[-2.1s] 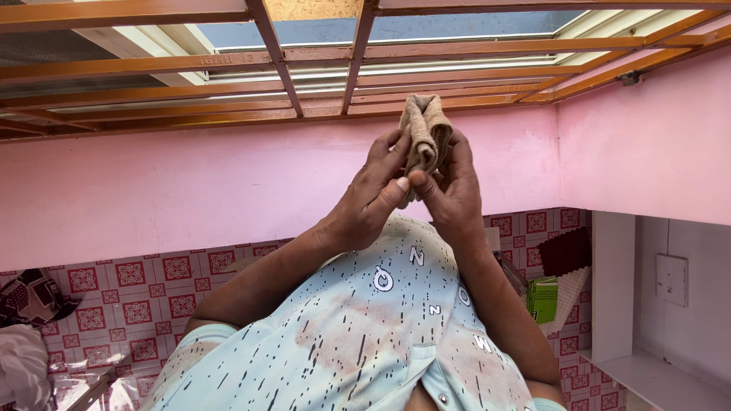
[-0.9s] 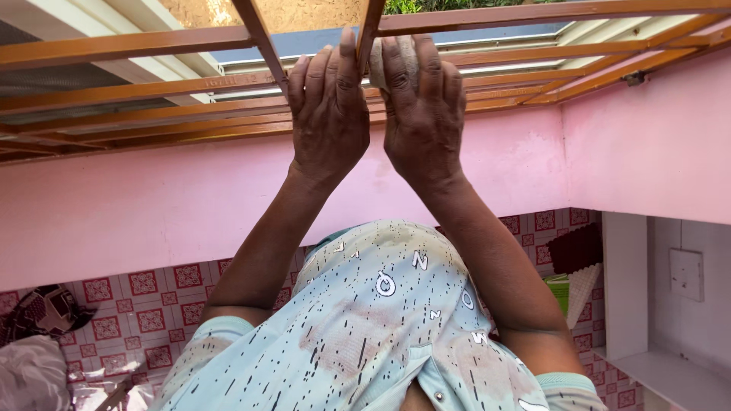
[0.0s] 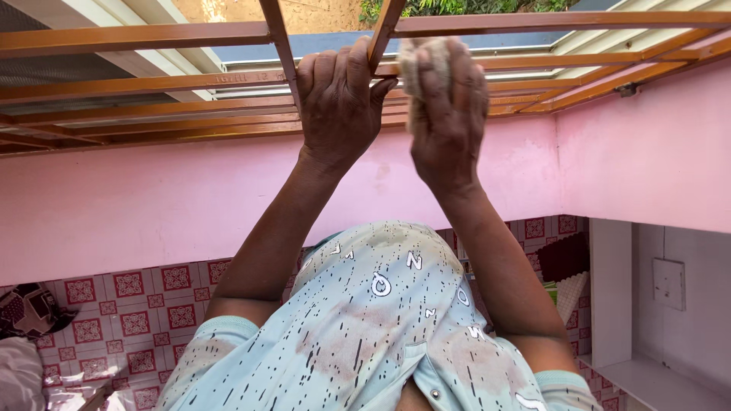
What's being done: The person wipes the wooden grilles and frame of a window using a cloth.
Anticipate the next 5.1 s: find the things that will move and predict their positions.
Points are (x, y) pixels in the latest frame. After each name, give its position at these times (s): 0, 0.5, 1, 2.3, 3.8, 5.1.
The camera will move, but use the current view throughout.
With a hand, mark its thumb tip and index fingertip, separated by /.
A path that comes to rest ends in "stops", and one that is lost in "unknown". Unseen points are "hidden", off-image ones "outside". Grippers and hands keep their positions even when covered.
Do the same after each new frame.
beige cloth: (423, 74) (487, 81) (506, 71) (654, 92) (697, 83) (643, 105)
left hand: (394, 73)/(365, 34) (394, 78)/(364, 36) (396, 86)/(360, 41) (594, 96)/(558, 66) (657, 73)/(627, 60) (665, 63)/(634, 59)
right hand: (418, 86)/(427, 48) (475, 79)/(490, 52) (499, 80)/(512, 45) (663, 90)/(712, 81) (699, 89)/outside (650, 110)/(667, 98)

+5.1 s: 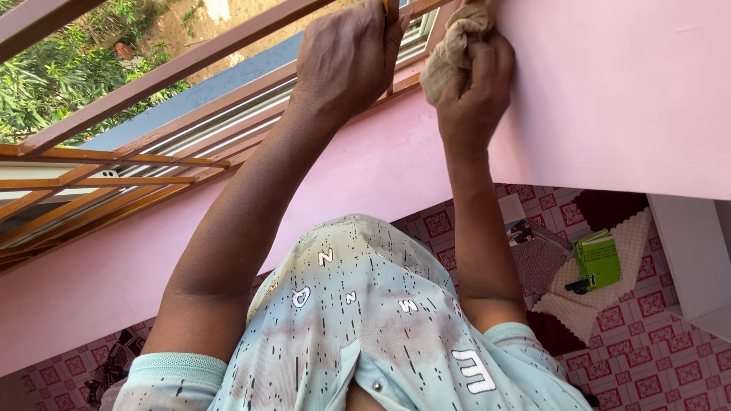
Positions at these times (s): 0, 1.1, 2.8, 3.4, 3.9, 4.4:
beige cloth: (453, 51) (403, 77) (439, 68) (438, 72) (424, 89) (415, 100)
right hand: (467, 53)/(474, 34) (402, 71)/(412, 61) (446, 67)/(462, 51) (443, 77)/(461, 60) (431, 86)/(448, 67) (428, 92)/(447, 75)

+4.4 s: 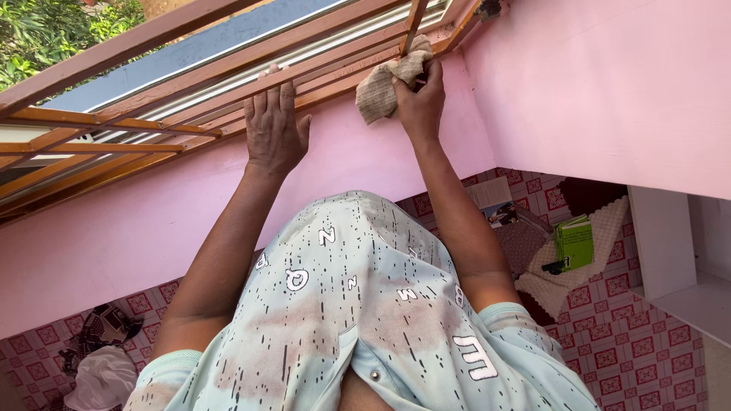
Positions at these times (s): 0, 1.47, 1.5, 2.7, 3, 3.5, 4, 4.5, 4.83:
beige cloth: (386, 85) (319, 102) (317, 101) (297, 101) (251, 109) (257, 143) (258, 134) (220, 140) (187, 134)
left hand: (308, 118)/(287, 75) (312, 122)/(294, 78) (312, 123)/(294, 78) (295, 155)/(273, 124) (271, 165)/(240, 139) (249, 165)/(205, 131) (252, 169)/(202, 136) (216, 168)/(180, 141) (173, 150)/(160, 125)
right hand: (398, 77)/(417, 61) (325, 98)/(333, 71) (324, 99)/(329, 73) (318, 106)/(295, 93) (274, 116)/(253, 108) (266, 153)/(250, 152) (262, 144)/(249, 138) (234, 153)/(212, 135) (210, 135)/(180, 122)

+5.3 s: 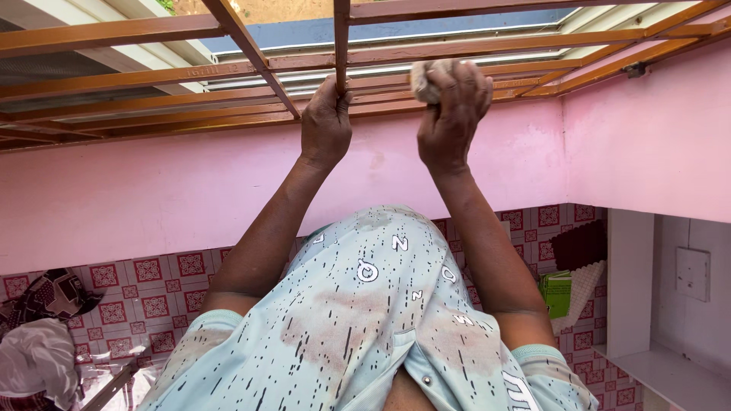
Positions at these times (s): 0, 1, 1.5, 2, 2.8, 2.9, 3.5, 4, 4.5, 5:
beige cloth: (429, 80) (257, 64) (173, 56) (271, 50) (289, 79) (292, 77) (299, 60) (304, 87) (308, 94) (287, 72)
left hand: (349, 88)/(348, 88) (306, 174)/(293, 148) (222, 197)/(220, 171) (223, 196)/(230, 174) (223, 156)/(234, 134) stops
right hand: (426, 92)/(420, 72) (268, 61)/(248, 29) (193, 45)/(169, 20) (278, 45)/(285, 20) (301, 78)/(309, 49) (305, 82)/(309, 54) (306, 67)/(322, 49) (311, 84)/(326, 69) (317, 95)/(333, 84) (295, 67)/(311, 63)

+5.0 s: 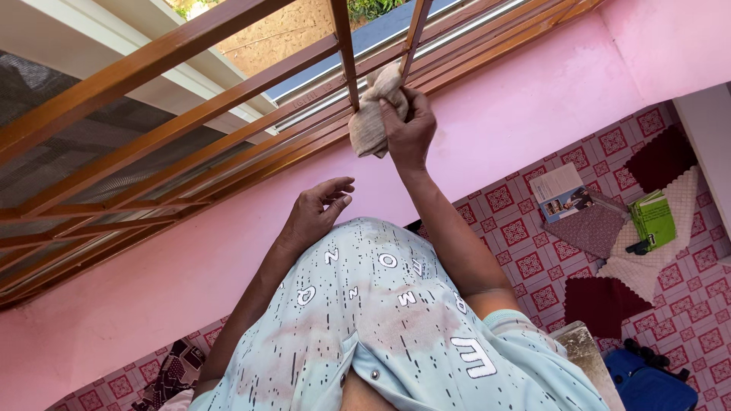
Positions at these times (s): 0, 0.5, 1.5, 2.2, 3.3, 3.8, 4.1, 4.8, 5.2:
beige cloth: (375, 112) (385, 116) (346, 94) (349, 76) (365, 101) (368, 111) (368, 138) stops
left hand: (349, 199)/(352, 180) (349, 200)/(352, 182) (315, 101)/(308, 61) (317, 95)/(286, 52) (312, 100)/(283, 52) (309, 101)/(282, 53) (286, 103)/(282, 60) (273, 128)/(299, 98) (303, 213)/(315, 202)
right hand: (382, 105)/(392, 95) (398, 109)/(415, 110) (347, 102)/(340, 73) (358, 87)/(362, 49) (365, 105)/(361, 83) (369, 115)/(366, 95) (368, 133)/(366, 118) (373, 134)/(374, 118) (375, 132)/(378, 119)

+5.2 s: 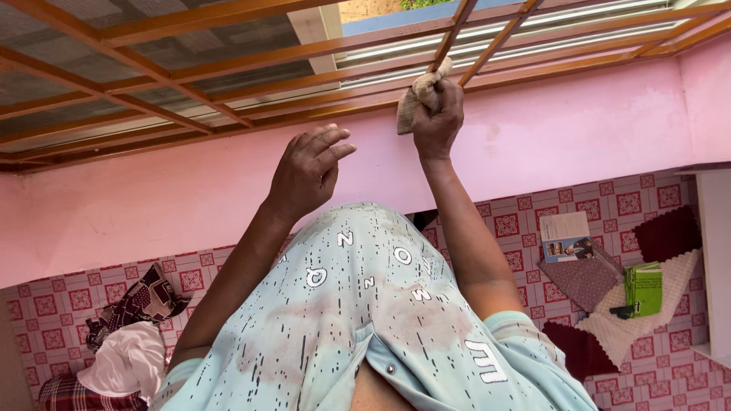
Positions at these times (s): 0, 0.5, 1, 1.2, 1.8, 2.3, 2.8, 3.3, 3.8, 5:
beige cloth: (420, 97) (327, 111) (233, 129) (188, 133) (174, 136) (133, 127) (134, 121) (124, 116) (138, 109) (9, 94)
sliding mesh window screen: (171, 63) (171, 63) (171, 63) (171, 63) (171, 63) (171, 63) (171, 63) (171, 63) (171, 63) (129, 42)
left hand: (332, 155)/(349, 146) (242, 195)/(249, 183) (210, 192)/(210, 167) (203, 177)/(188, 147) (194, 165)/(178, 140) (145, 146)/(134, 126) (144, 140)/(127, 120) (137, 137)/(113, 114) (147, 137)/(117, 114) (47, 119)/outside
right hand: (424, 96)/(432, 82) (319, 124)/(318, 111) (245, 138)/(231, 115) (215, 148)/(192, 127) (199, 148)/(170, 135) (152, 141)/(116, 131) (155, 127)/(122, 112) (157, 125)/(121, 109) (162, 123)/(128, 110) (143, 83)/outside

